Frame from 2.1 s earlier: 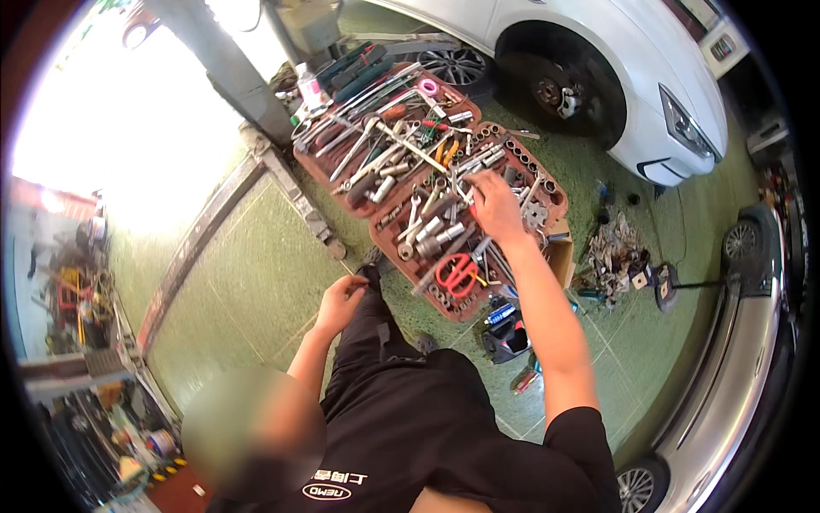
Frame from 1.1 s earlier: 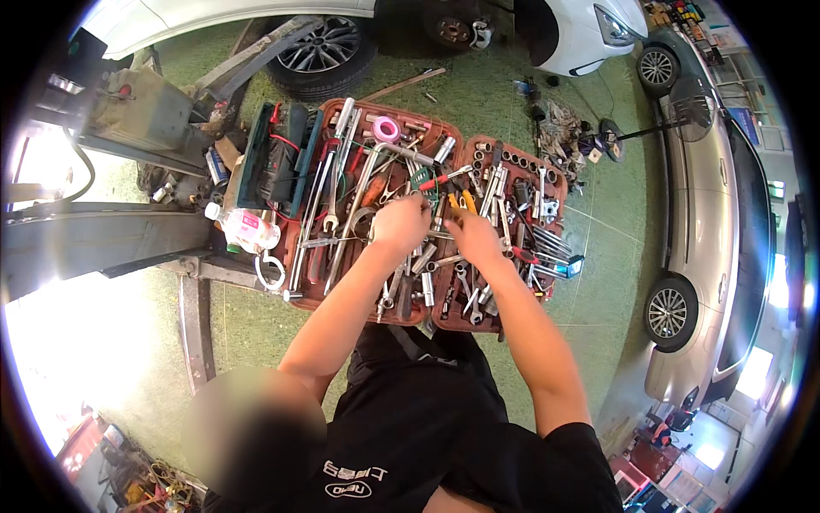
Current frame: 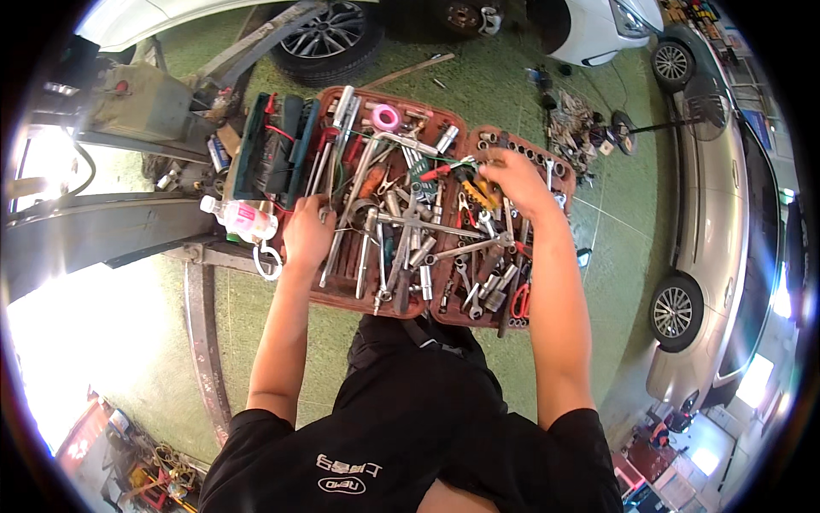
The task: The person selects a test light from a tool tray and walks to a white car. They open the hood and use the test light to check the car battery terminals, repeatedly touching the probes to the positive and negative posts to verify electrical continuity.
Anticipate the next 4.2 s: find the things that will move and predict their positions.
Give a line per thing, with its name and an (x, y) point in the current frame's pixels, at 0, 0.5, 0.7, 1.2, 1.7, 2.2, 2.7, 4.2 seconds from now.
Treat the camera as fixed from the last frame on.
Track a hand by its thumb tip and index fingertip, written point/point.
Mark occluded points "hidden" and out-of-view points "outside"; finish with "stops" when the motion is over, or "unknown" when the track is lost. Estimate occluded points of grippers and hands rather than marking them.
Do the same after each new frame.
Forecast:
test light with green wire and red clips: (425, 173) (425, 173) (425, 173) (425, 173) (437, 198) (451, 195) (402, 228) (340, 189)
cross-shaped steel socket wrench: (410, 221) (424, 226) (428, 227) (413, 224) stops
L-shaped steel socket wrench: (360, 177) (360, 177) (360, 177) (360, 177) (360, 177) (360, 177) (360, 177) (376, 168)
left hand: (331, 213)/(322, 200) (419, 228)/(419, 222) (443, 217)/(455, 205) (440, 215)/(451, 205) (433, 204)/(446, 196) (451, 204)/(454, 193) (397, 255)/(384, 244) (328, 214)/(319, 212)
right hand: (481, 168)/(476, 161) (499, 206)/(500, 195) (477, 232)/(492, 206) (489, 244)/(499, 225) (509, 228)/(517, 218) (520, 232)/(526, 223) (483, 264)/(486, 244) (426, 161)/(423, 149)

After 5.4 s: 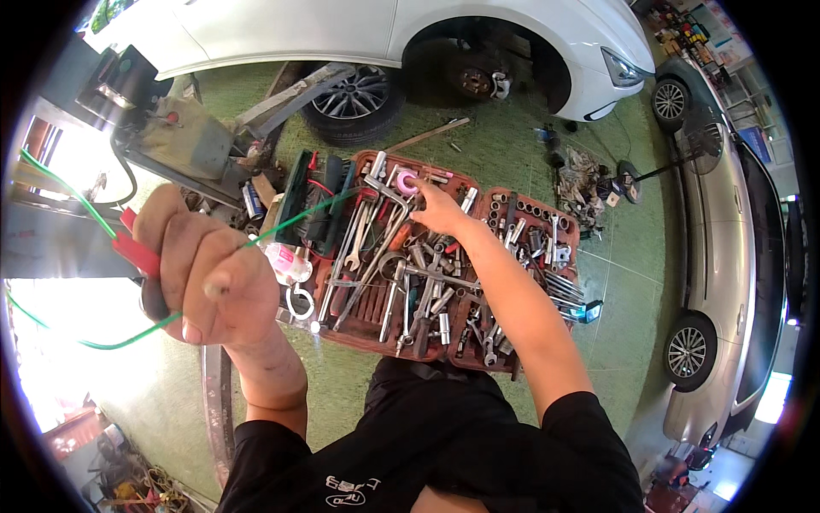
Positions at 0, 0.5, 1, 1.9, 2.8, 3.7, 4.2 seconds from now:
test light with green wire and red clips: (179, 263) (193, 341) (237, 335) (438, 191) (373, 169) (477, 281) (574, 327)
bunch of long chrome socket wrenches: (350, 237) (350, 237) (350, 237) (346, 241) (357, 236) (348, 258) (351, 290)
left hand: (138, 218)/(144, 259) (173, 359)/(177, 343) (231, 350)/(235, 340) (354, 285)/(344, 268) (352, 270)/(346, 261) (356, 308)/(358, 291) (358, 306)/(365, 288)
right hand: (411, 212)/(410, 175) (386, 193)/(386, 163) (463, 239)/(456, 232) (449, 171)/(431, 179) (380, 174)/(379, 164) (485, 284)/(480, 279) (645, 313)/(640, 315)

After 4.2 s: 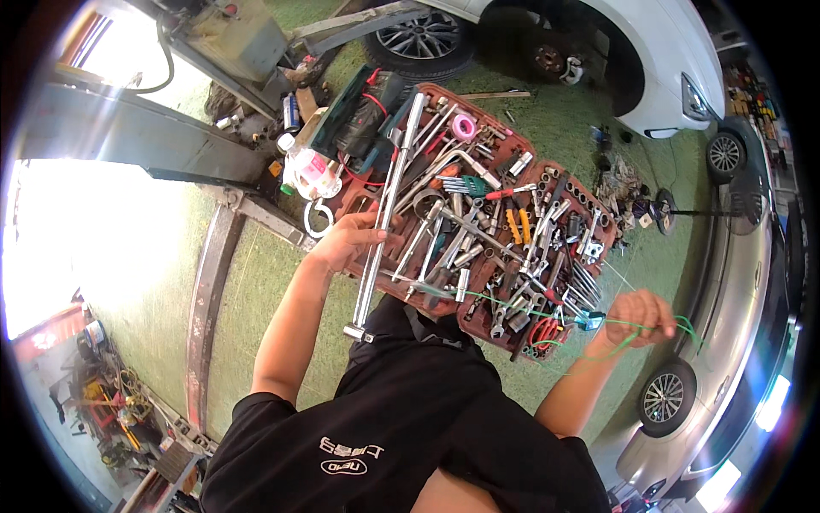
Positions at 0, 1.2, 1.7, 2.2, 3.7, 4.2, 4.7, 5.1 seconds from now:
test light with green wire and red clips: (602, 323) (592, 512) outside (610, 510) (737, 328) (755, 260) (750, 213) (718, 126)
bunch of long chrome socket wrenches: (388, 212) (467, 246) hidden hidden hidden hidden hidden hidden
left hand: (387, 233)/(398, 219) (509, 337)/(528, 311) (553, 468)/(534, 472) (593, 465)/(591, 459) (733, 292)/(731, 296) (750, 235)/(748, 239) (752, 177)/(750, 177) (738, 131)/(735, 129)
right hand: (673, 333)/(668, 334) outside outside outside (741, 342)/(741, 340) (753, 260)/(752, 258) (737, 216)/(735, 217) (721, 203)/(720, 207)

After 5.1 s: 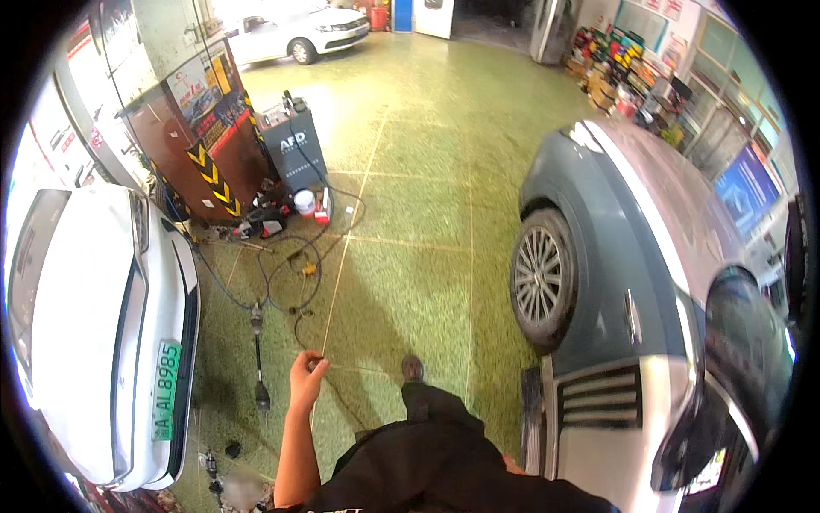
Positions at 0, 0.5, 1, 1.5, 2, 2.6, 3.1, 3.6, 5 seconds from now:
test light with green wire and red clips: (314, 366) (445, 199) (414, 133) (404, 70) (405, 48) (405, 30) (407, 27) (429, 40) hidden
left hand: (328, 360)/(322, 357) (338, 216)/(334, 211) (360, 121)/(361, 118) (391, 70)/(393, 70) (400, 47)/(403, 44) (404, 30)/(404, 27) (401, 24)/(400, 22) (385, 20)/(384, 20) (353, 25)/(354, 30)
right hand: (492, 451)/(497, 456) (442, 215)/(446, 219) (410, 138)/(409, 143) (401, 71)/(402, 76) (404, 49)/(403, 52) (404, 32)/(403, 34) (406, 26)/(407, 28) (429, 39)/(429, 40) (409, 26)/(409, 28)

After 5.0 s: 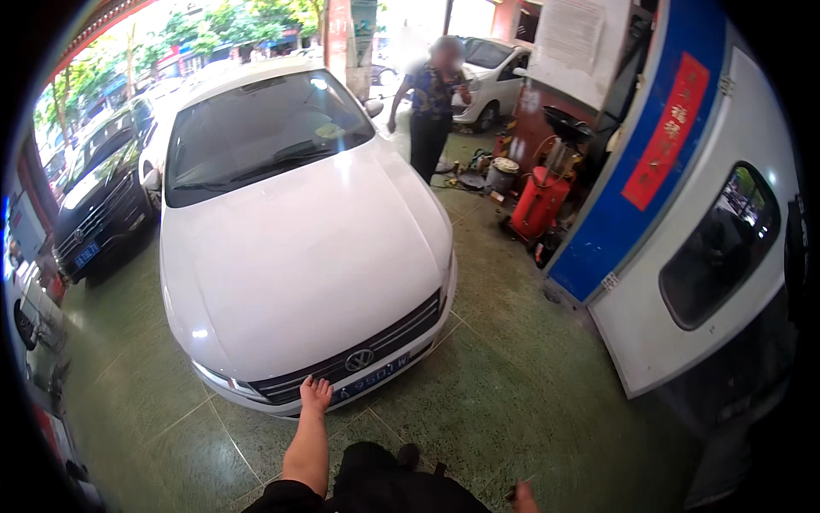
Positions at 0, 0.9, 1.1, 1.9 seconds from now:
test light with green wire and red clips: hidden (524, 350) (506, 327) (488, 311)
white car hood: (305, 263) (316, 249) (322, 243) (347, 232)
left hand: (308, 373)/(315, 378) (336, 352)/(345, 347) (332, 349)/(341, 347) (322, 339)/(329, 340)
right hand: (518, 477)/(513, 483) (517, 344)/(518, 353) (494, 325)/(496, 334) (481, 311)/(480, 312)

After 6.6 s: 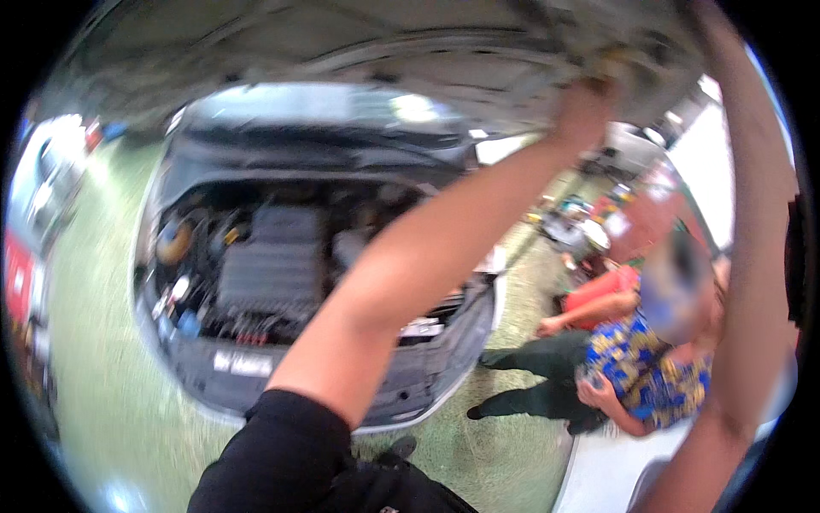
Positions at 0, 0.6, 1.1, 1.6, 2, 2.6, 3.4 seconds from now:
test light with green wire and red clips: hidden hidden (618, 362) (558, 381) (591, 344) (546, 252) (436, 254)
black hood prop rod: (545, 218) (517, 274) stops
left hand: (614, 85)/(612, 105) (455, 431)/(453, 422) (394, 422)/(389, 418) (467, 362)/(458, 354) (422, 269)/(408, 263) (376, 270)/(368, 268) (407, 288)/(387, 281)

